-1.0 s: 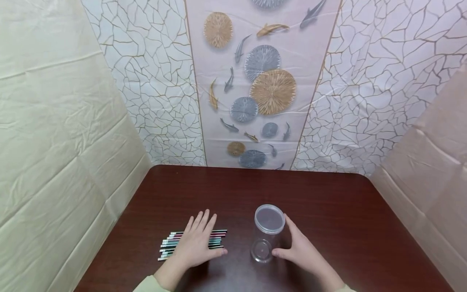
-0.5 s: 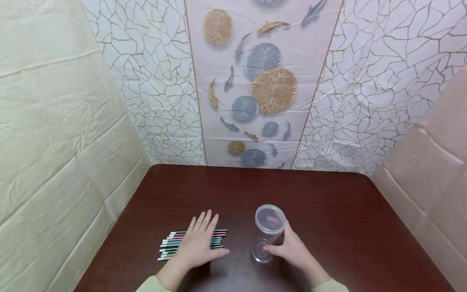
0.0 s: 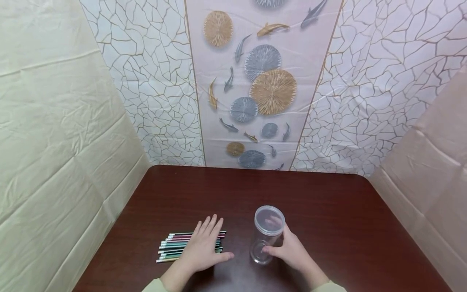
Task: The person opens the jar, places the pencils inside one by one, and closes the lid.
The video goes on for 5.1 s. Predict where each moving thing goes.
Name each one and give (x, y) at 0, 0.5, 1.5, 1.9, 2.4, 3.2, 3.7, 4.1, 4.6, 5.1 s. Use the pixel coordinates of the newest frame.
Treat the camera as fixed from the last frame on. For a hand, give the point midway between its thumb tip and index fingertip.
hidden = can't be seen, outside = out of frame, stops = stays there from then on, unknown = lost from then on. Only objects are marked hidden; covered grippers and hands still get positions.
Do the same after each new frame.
left hand: (232, 234) (257, 230) (270, 228) stops
right hand: (272, 232) (272, 232) (268, 239) (277, 220) (259, 217) (258, 221) (264, 219) (262, 222) (269, 214) (266, 221)

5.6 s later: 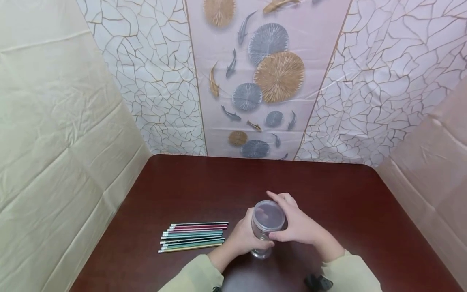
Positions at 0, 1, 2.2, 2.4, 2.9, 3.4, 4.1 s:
round translucent jar lid: (269, 216) (269, 216) (268, 216) (268, 215) (269, 216) (272, 209) (300, 207)
right hand: (271, 212) (273, 210) (271, 210) (271, 210) (269, 215) (273, 209) (300, 206)

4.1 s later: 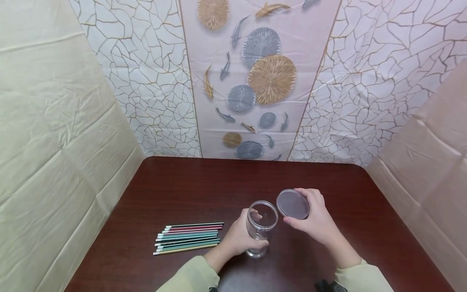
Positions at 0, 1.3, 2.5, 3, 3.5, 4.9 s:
round translucent jar lid: (293, 204) (305, 221) (301, 232) stops
right hand: (293, 204) (306, 219) (304, 229) (301, 216) (286, 215) (262, 218)

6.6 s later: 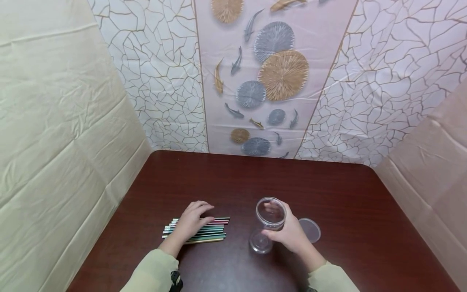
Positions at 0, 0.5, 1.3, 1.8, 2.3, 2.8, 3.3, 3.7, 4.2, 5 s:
black striped pencil: (201, 218) (201, 218) (201, 220) (203, 216) (206, 200) (215, 185) (230, 179) (246, 176) (262, 179) (265, 198)
left hand: (219, 212) (215, 215) (215, 220) (216, 215) (215, 198) (223, 180) (237, 174) (253, 171) (269, 173) (271, 188)

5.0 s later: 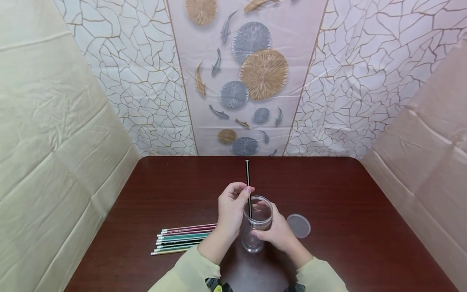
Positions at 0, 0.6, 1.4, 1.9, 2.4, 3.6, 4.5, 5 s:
black striped pencil: (250, 197) (248, 212) (258, 223) stops
red striped pencil: (190, 227) (190, 227) (190, 227) (190, 227) (190, 227) (192, 226) (192, 220) (197, 208)
left hand: (254, 187) (255, 201) (237, 200) (230, 206) (217, 214) (211, 225) (209, 216) (210, 204)

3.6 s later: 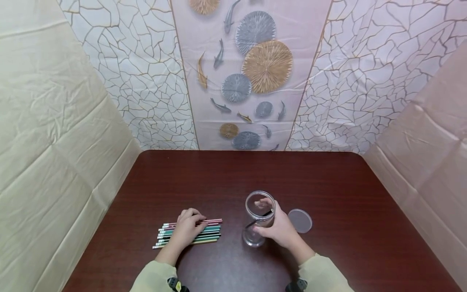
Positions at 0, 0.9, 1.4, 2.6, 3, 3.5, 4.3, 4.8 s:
red striped pencil: (193, 221) (194, 215) (199, 203) (216, 185) (225, 191) (245, 194) (256, 206) (262, 224)
left hand: (212, 220) (210, 211) (212, 199) (220, 175) (229, 181) (249, 186) (261, 197) (262, 209)

